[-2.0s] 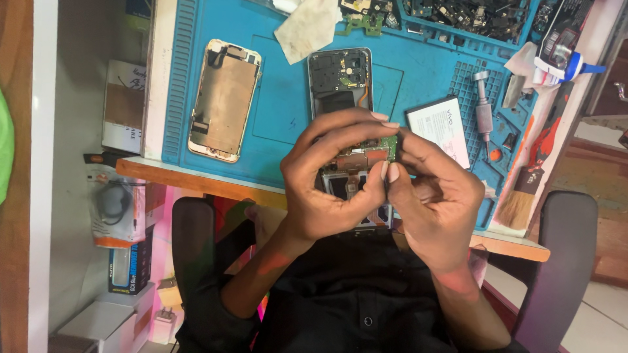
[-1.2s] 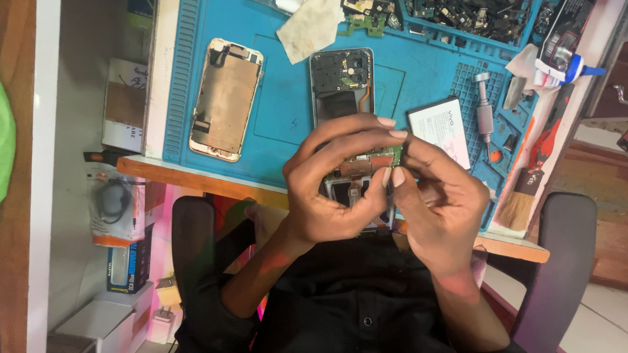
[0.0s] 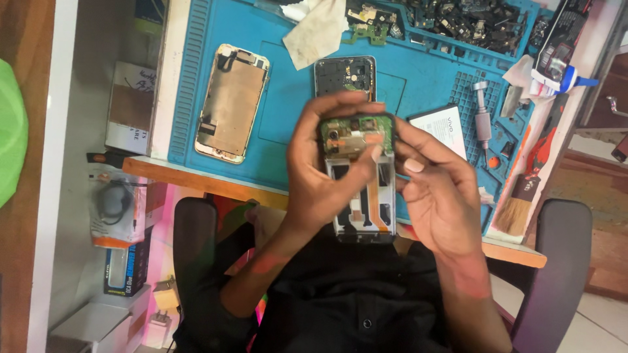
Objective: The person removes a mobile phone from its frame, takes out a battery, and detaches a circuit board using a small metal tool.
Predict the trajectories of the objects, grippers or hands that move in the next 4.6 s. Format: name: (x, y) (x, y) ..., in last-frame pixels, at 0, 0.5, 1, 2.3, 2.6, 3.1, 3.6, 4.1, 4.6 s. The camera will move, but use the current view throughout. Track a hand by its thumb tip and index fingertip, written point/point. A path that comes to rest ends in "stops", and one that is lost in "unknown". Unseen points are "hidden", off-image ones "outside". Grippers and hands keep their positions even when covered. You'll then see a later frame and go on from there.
left hand: (377, 151)/(359, 104) (373, 147)/(355, 100) (372, 152)/(360, 108) (388, 175)/(379, 122) (389, 178)/(379, 123) (389, 180)/(385, 127) (389, 180)/(386, 124) (389, 178)/(387, 118) (384, 170)/(380, 126)
right hand: (410, 162)/(393, 123) (393, 153)/(380, 122) (401, 162)/(379, 128) (400, 176)/(403, 145) (396, 178)/(401, 148) (401, 177)/(405, 152) (404, 178)/(406, 154) (401, 179)/(403, 155) (395, 177)/(397, 143)

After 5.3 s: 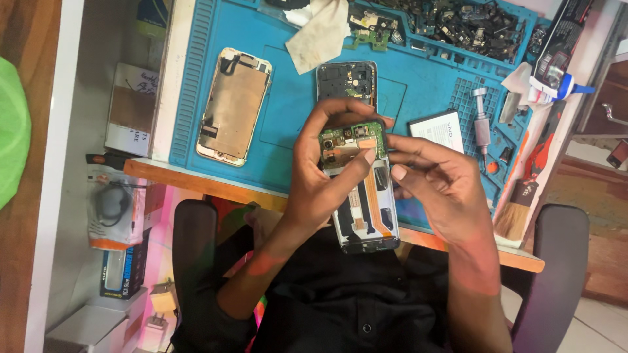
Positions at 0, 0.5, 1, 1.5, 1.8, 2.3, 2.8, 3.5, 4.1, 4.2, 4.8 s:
opened phone with green circuit board: (360, 186) (359, 185) (360, 183) (359, 184) (351, 176) (355, 176) (351, 187) (351, 186) (351, 186) (351, 186) (362, 189)
left hand: (370, 153)/(363, 115) (372, 155)/(362, 114) (374, 160)/(369, 122) (376, 165)/(373, 130) (365, 148)/(341, 100) (373, 174)/(359, 112) (373, 187)/(344, 126) (367, 183)/(343, 121) (368, 182)/(348, 131) (369, 182)/(349, 130) (374, 171)/(365, 127)
right hand: (395, 170)/(388, 138) (393, 180)/(387, 137) (390, 175)/(390, 144) (389, 177)/(389, 148) (380, 194)/(381, 149) (380, 202)/(394, 153) (370, 211)/(389, 168) (373, 217)/(385, 165) (376, 216)/(386, 165) (377, 217)/(387, 167) (386, 211)/(394, 165)

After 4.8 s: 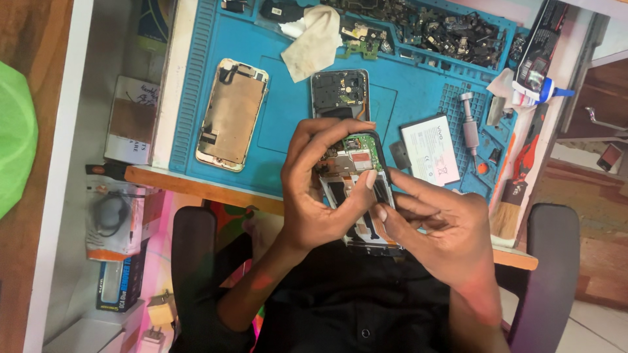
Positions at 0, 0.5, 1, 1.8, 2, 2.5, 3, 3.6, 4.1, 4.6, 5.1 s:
opened phone with green circuit board: (360, 191) (396, 173) (361, 137) (296, 132) (293, 129) (292, 124) (313, 128) (316, 130) (351, 136) (354, 133) (358, 131)
white Vivo battery: (430, 152) (430, 152) (430, 152) (430, 156) (428, 161) (431, 134) (337, 139) (425, 203) (446, 208) (500, 257) (492, 266)
small silver screwdriver: (469, 132) (469, 132) (469, 132) (469, 132) (469, 132) hidden hidden (371, 157) (391, 155) (415, 161) (415, 161)
left hand: (370, 173)/(361, 131) (309, 148)/(277, 88) (314, 124)/(306, 94) (282, 116)/(265, 79) (277, 113)/(265, 77) (254, 108)/(267, 82) (247, 108)/(294, 82) (354, 158)/(269, 76) (381, 164)/(328, 71) (381, 165)/(352, 64) (384, 158)/(354, 68)
right hand: (384, 212)/(389, 168) (424, 184)/(431, 139) (378, 143)/(388, 108) (406, 175)/(456, 120) (404, 169)/(449, 136) (455, 126)/(447, 121) (362, 129)/(357, 112) (415, 174)/(387, 163) (459, 151)/(402, 162) (586, 245)/(436, 197) (555, 245)/(419, 214)

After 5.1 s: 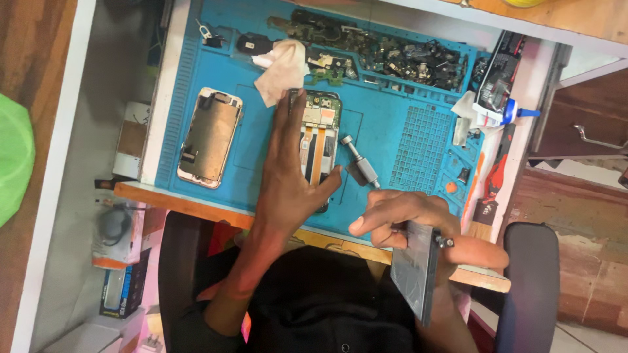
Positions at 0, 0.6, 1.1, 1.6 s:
white Vivo battery: (414, 270) (425, 216) (436, 214) (431, 204)
left hand: (341, 171)/(299, 92) (337, 169)/(294, 96) (217, 198)/(202, 176) (45, 315)/outside
right hand: (469, 249)/(364, 223) (457, 189)/(391, 174) (462, 166)/(436, 168) (409, 172)/(447, 159)

